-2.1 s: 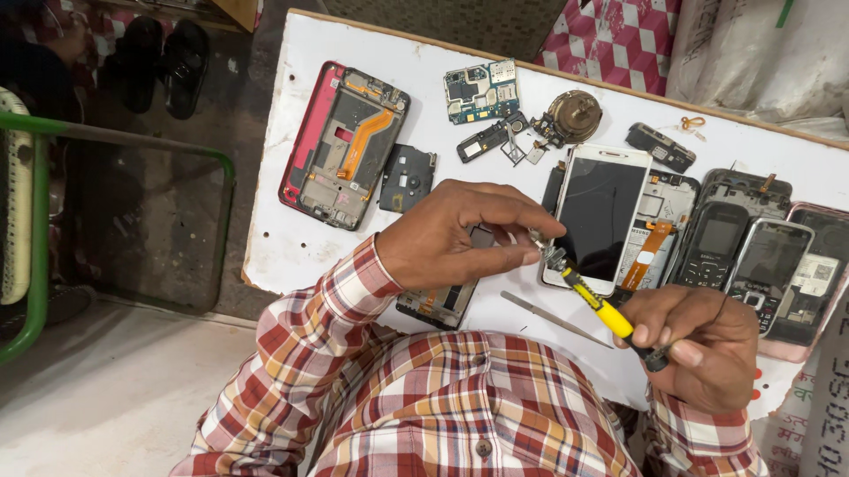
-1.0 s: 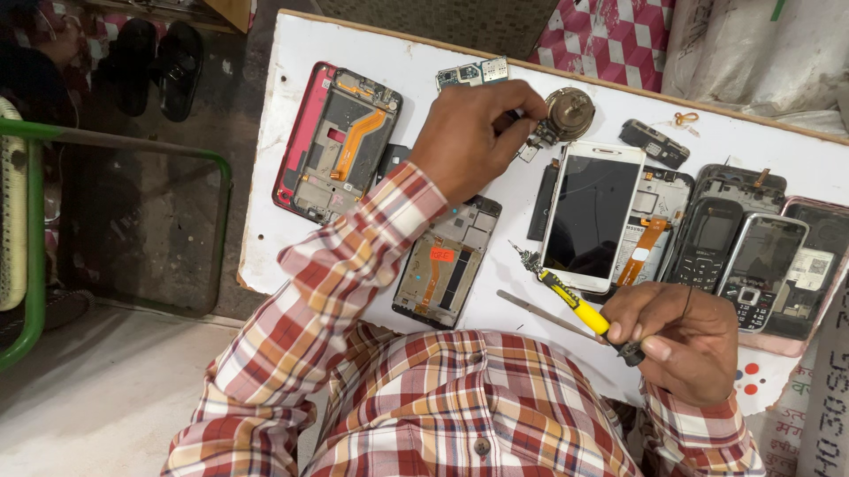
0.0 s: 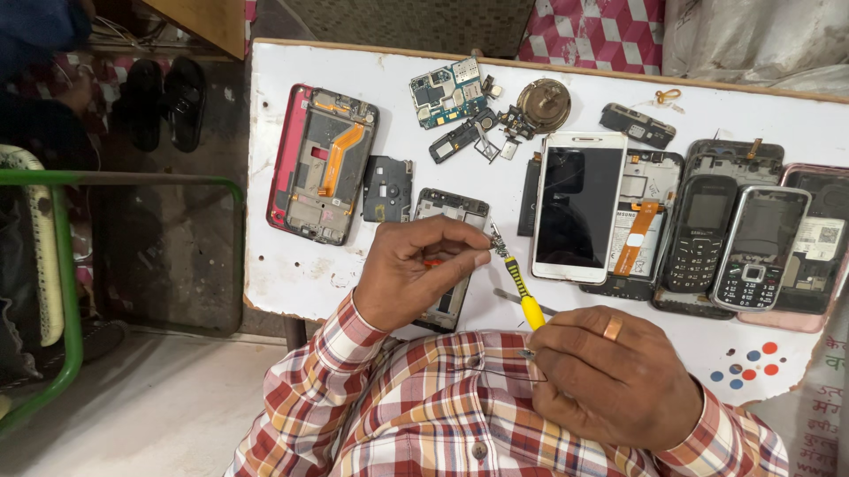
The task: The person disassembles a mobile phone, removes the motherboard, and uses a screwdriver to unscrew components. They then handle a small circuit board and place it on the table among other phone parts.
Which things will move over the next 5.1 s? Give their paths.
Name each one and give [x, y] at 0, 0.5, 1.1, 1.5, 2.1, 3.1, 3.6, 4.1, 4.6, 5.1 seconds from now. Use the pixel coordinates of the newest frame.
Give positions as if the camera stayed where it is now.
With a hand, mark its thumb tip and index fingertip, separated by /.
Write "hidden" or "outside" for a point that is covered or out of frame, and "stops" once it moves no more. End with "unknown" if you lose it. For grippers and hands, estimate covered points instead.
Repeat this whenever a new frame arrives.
yellow screwdriver: [531, 309] [555, 305] [534, 315] [534, 309] stops
small blue circuit board with wire: hidden hidden hidden hidden [490, 284] [488, 289] [497, 295] [486, 292] [482, 297] [480, 300]
blue-green phone motherboard: [447, 93] [447, 93] [447, 93] [447, 93] [447, 93] [447, 93] [447, 93] [414, 92] [431, 95] [449, 98]
round brass disc: [544, 105] [544, 105] [544, 105] [544, 105] [544, 105] [544, 105] [544, 105] [546, 102] [578, 112] [578, 112]
cluster of tiny dark phone parts: [515, 125] [515, 125] [515, 125] [515, 125] [515, 125] [515, 125] [515, 125] [519, 125] [513, 123] [541, 90]
left hand: [480, 258]/[484, 245] [468, 213]/[473, 197] [459, 137]/[454, 111] [436, 247]/[430, 227] [460, 306]/[467, 271] [456, 290]/[465, 277] [457, 262]/[454, 248] [543, 133]/[535, 71] [509, 159]/[528, 61] [517, 139]/[515, 39]
right hand: [539, 364]/[539, 354] [571, 349]/[575, 343] [553, 360]/[556, 348] [556, 351]/[560, 341] [526, 276]/[515, 270] [518, 277]/[504, 271] [513, 285]/[508, 277] [506, 292]/[500, 286] [502, 296]/[494, 291] [499, 299]/[492, 293]

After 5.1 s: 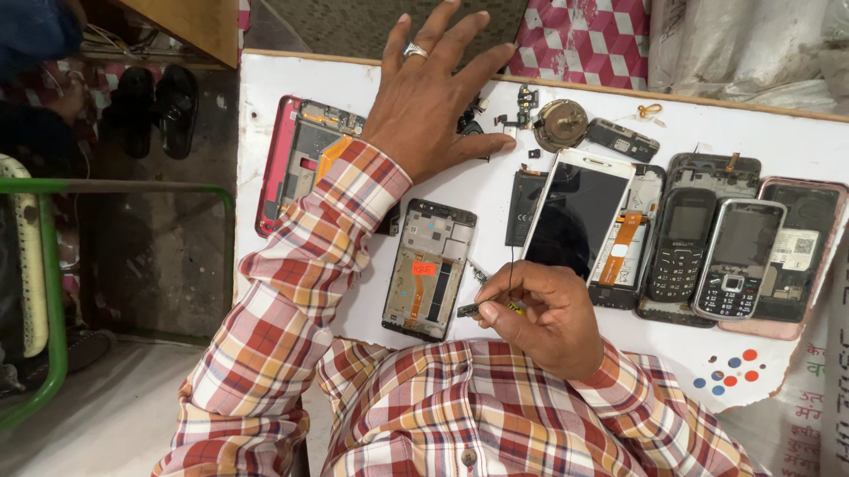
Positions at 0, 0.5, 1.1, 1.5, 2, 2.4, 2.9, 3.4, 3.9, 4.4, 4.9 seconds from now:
small blue circuit board with wire: [471, 310] [471, 311] [470, 313] [472, 313] [471, 313] [469, 315] [468, 317] [467, 326] stops
blue-green phone motherboard: [441, 109] [459, 113] [444, 105] [452, 109] [458, 105] [448, 99] [448, 99] [448, 99] [467, 102] [470, 98] [463, 110]
narrow black speaker module: hidden [452, 145] [461, 137] [474, 132] [472, 133] hidden hidden hidden [471, 123] [469, 140] [469, 145]
left hand: [508, 149]/[506, 52] [473, 176]/[470, 75] [463, 170]/[455, 64] [466, 154]/[463, 82] [481, 167]/[471, 162] [479, 168]/[469, 163] [471, 170]/[483, 145] [547, 127]/[552, 91] [486, 125]/[471, 82] [481, 151]/[474, 107] [446, 154]/[444, 101]
right hand: [489, 309]/[483, 303] [489, 309]/[482, 304] [489, 312]/[482, 308] [490, 312]/[484, 306] [488, 312]/[481, 307] [486, 315]/[479, 308] [485, 317]/[478, 310] [485, 326]/[477, 321] stops

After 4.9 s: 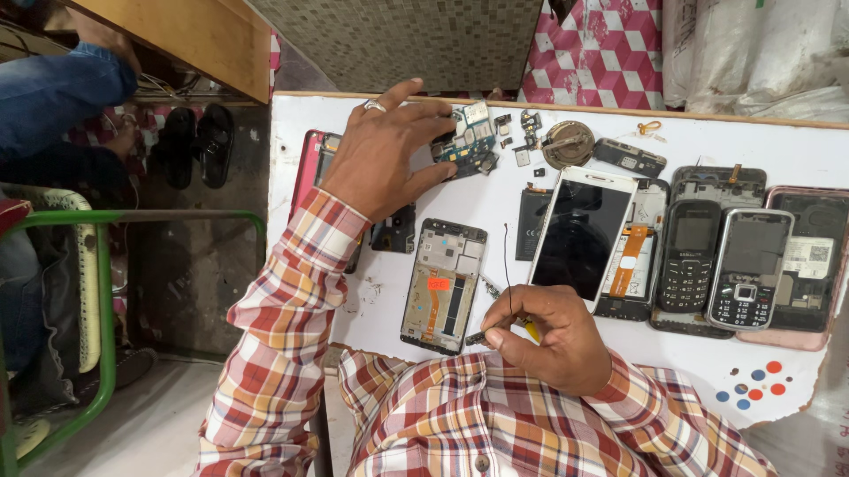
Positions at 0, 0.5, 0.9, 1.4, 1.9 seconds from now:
small blue circuit board with wire: [478, 338] [478, 338] [492, 320] [484, 315] [476, 318]
narrow black speaker module: [472, 164] [450, 161] stops
left hand: [451, 173]/[448, 125] [441, 167]/[448, 124] [428, 212]/[429, 186] [455, 318]/[470, 312] [446, 317]/[455, 315]
right hand: [495, 337]/[487, 331] [495, 336]/[489, 331] [508, 321]/[502, 314] [504, 309]/[496, 304] [504, 308]/[491, 305]

